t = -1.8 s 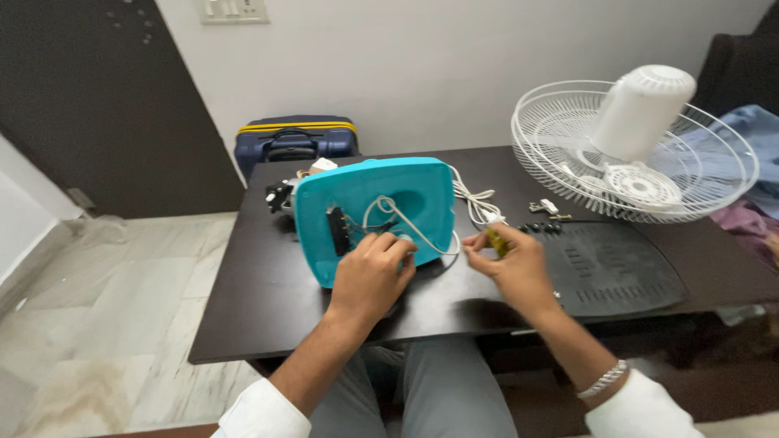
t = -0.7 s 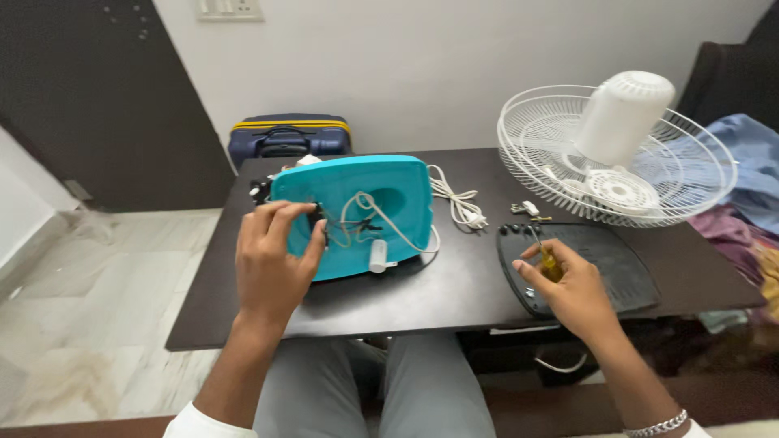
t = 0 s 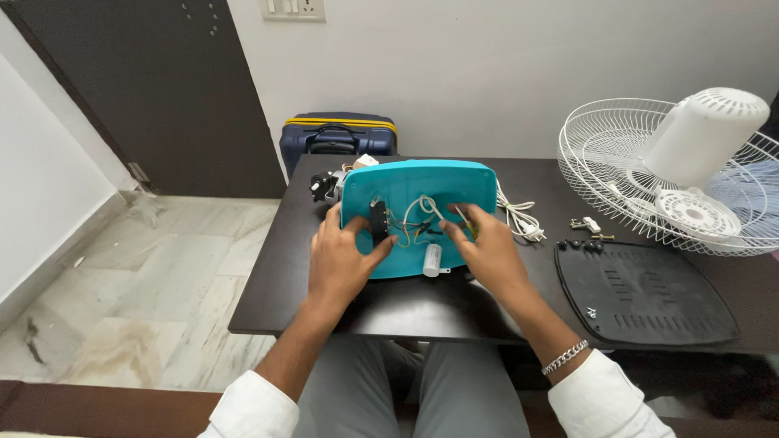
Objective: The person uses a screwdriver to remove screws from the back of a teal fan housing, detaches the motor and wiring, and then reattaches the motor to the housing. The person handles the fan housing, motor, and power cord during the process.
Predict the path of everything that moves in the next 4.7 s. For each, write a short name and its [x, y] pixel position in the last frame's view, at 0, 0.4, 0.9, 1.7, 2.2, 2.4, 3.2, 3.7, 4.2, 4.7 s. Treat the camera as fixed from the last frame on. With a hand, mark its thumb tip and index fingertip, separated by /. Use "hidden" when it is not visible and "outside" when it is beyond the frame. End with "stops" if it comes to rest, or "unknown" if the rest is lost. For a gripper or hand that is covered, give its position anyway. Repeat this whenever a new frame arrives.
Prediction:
teal fan housing: [419, 214] [420, 214] [423, 217] [423, 217] [423, 217] [423, 217] [399, 225] [360, 224] [366, 221] [366, 221]
yellow screwdriver: [469, 225] [478, 224] [494, 257] [471, 261] [501, 267] [519, 251] [531, 237] [531, 272] [535, 286] [535, 286]
push-button switch block: [379, 220] [388, 222] [401, 257] [422, 254] [434, 287] [343, 315] stops
white cylindrical capacitor: [432, 259] [432, 259] [431, 259] [457, 277] [459, 282] [395, 304] stops
left hand: [395, 242]/[370, 230] [396, 251]/[379, 241] [397, 281]/[384, 269] [417, 272]/[394, 257] [431, 293]/[414, 267] [407, 264]/[389, 249] [334, 252]/[336, 235] [304, 236]/[311, 224] [393, 226]/[386, 203] [551, 282]/[554, 261]
right hand: [444, 224]/[452, 207] [446, 224]/[440, 219] [463, 263]/[460, 270] [447, 290]/[456, 253] [469, 291]/[475, 265] [482, 258]/[495, 243] [532, 255]/[531, 222] [525, 279]/[529, 262] [628, 284]/[680, 275] [694, 324]/[737, 338]

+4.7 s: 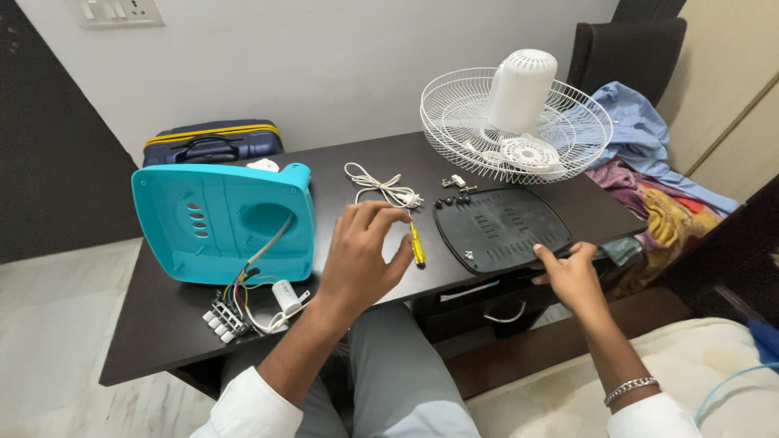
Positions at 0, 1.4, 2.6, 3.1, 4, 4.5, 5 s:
teal fan housing: [226, 224] [226, 224] [226, 224] [226, 224] [222, 232] [218, 230] [129, 205]
black base plate: [502, 229] [585, 219] [549, 226] stops
left hand: [410, 240]/[406, 220] [414, 251]/[412, 234] [346, 247]/[337, 230] [198, 244]/[170, 225] [146, 197]/[178, 215] [159, 182]/[185, 187] [187, 210]/[148, 183]
right hand: [539, 246]/[569, 248] [624, 232]/[650, 237] [546, 220]/[560, 206] [416, 220]/[421, 204] [437, 222]/[425, 217] [395, 235]/[399, 224] [337, 256]/[335, 236]

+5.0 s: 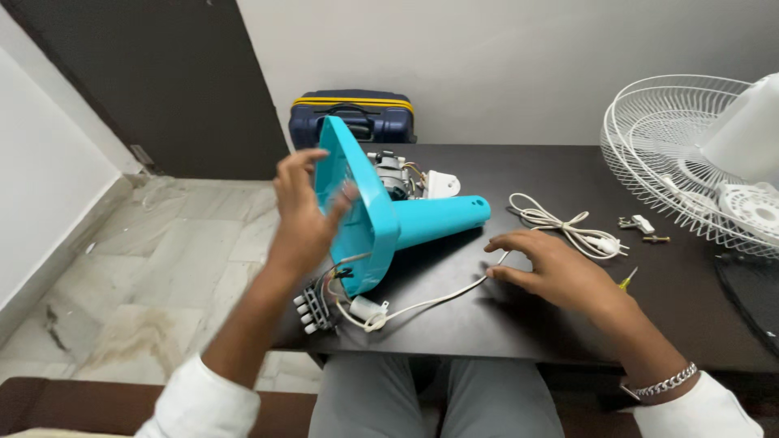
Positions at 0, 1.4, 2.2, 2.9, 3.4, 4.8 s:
teal fan housing: [377, 213] [377, 213] [330, 206] [354, 182] [358, 184] [363, 185]
white power cord: [562, 226] [562, 226] [562, 226] [562, 226] [538, 273] [261, 295]
left hand: [355, 194]/[321, 154] [300, 220]/[267, 166] [449, 271]/[426, 217] [447, 265]/[443, 214] [458, 270]/[455, 212] [310, 235]/[233, 206]
right hand: [490, 276]/[488, 250] [576, 240]/[588, 212] [489, 202]/[509, 184] [514, 190]/[524, 186] [527, 263]/[541, 243] [441, 186]/[452, 163]

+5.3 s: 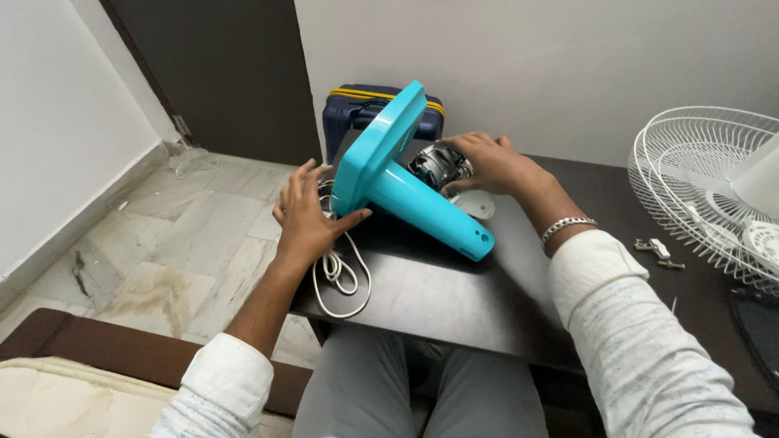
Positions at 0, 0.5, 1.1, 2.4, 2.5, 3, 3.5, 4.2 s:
teal fan housing: [389, 173] [393, 168] [379, 158] stops
metal fan motor with white bracket: [439, 165] [433, 164] [497, 187] [515, 239] stops
left hand: [371, 215]/[327, 167] [378, 181]/[361, 163] [360, 173]/[339, 158] [476, 191]/[469, 182] [476, 195]/[469, 189] [465, 197]/[461, 193] [460, 201]/[456, 198] [459, 201]/[455, 198]
right hand: [447, 197]/[441, 145] [436, 201]/[426, 146] [472, 194]/[495, 156] [496, 189]/[518, 180] [495, 190]/[514, 189] [494, 206]/[503, 209] stops

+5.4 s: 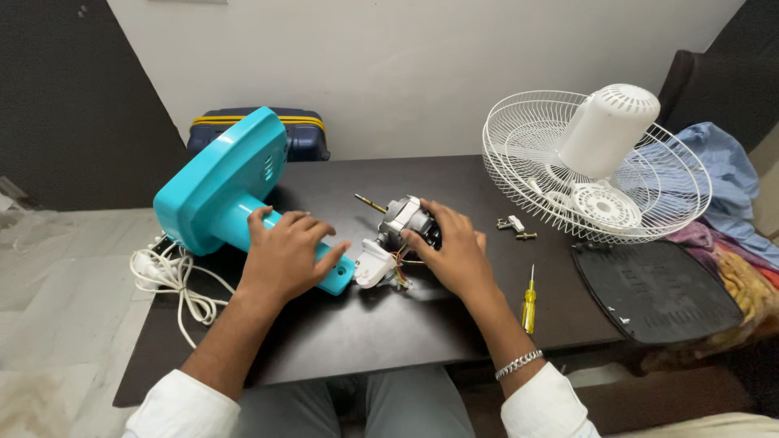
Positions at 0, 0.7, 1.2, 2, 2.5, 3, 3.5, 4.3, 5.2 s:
teal fan housing: [234, 198] [234, 198] [234, 198] [235, 191] [224, 192] [222, 196] [216, 191] [216, 186] [233, 180]
metal fan motor with white bracket: [408, 226] [408, 227] [413, 226] [415, 226] [421, 227] [424, 219] [437, 198] [445, 195] [449, 211]
left hand: [344, 245]/[328, 238] [349, 222]/[324, 226] [364, 237]/[342, 231] [341, 283]/[339, 234] [346, 265]/[337, 223] [348, 261]/[338, 218] [360, 228]/[337, 182] [368, 229]/[339, 182] [363, 251]/[352, 202]
right hand: [405, 237]/[426, 205] [406, 250]/[432, 214] [406, 249]/[437, 212] [421, 206]/[429, 200] [415, 227]/[431, 207] [418, 225]/[433, 195] [432, 201]/[448, 170] [438, 204]/[461, 166] [445, 214]/[457, 179]

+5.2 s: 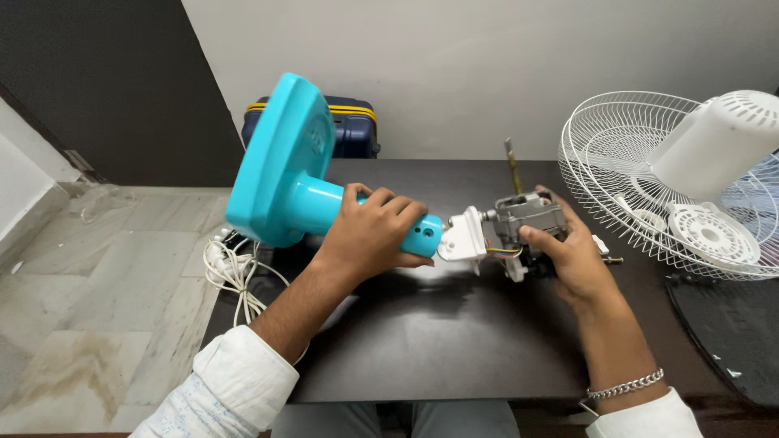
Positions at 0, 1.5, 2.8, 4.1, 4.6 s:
teal fan housing: [297, 183] [300, 193] [299, 195] stops
left hand: [428, 266]/[419, 212] [402, 280]/[413, 241] [415, 262]/[423, 222] stops
right hand: [523, 231]/[534, 190] [450, 269]/[451, 265] [443, 258]/[432, 254] [444, 256]/[435, 260] [446, 259]/[433, 251]

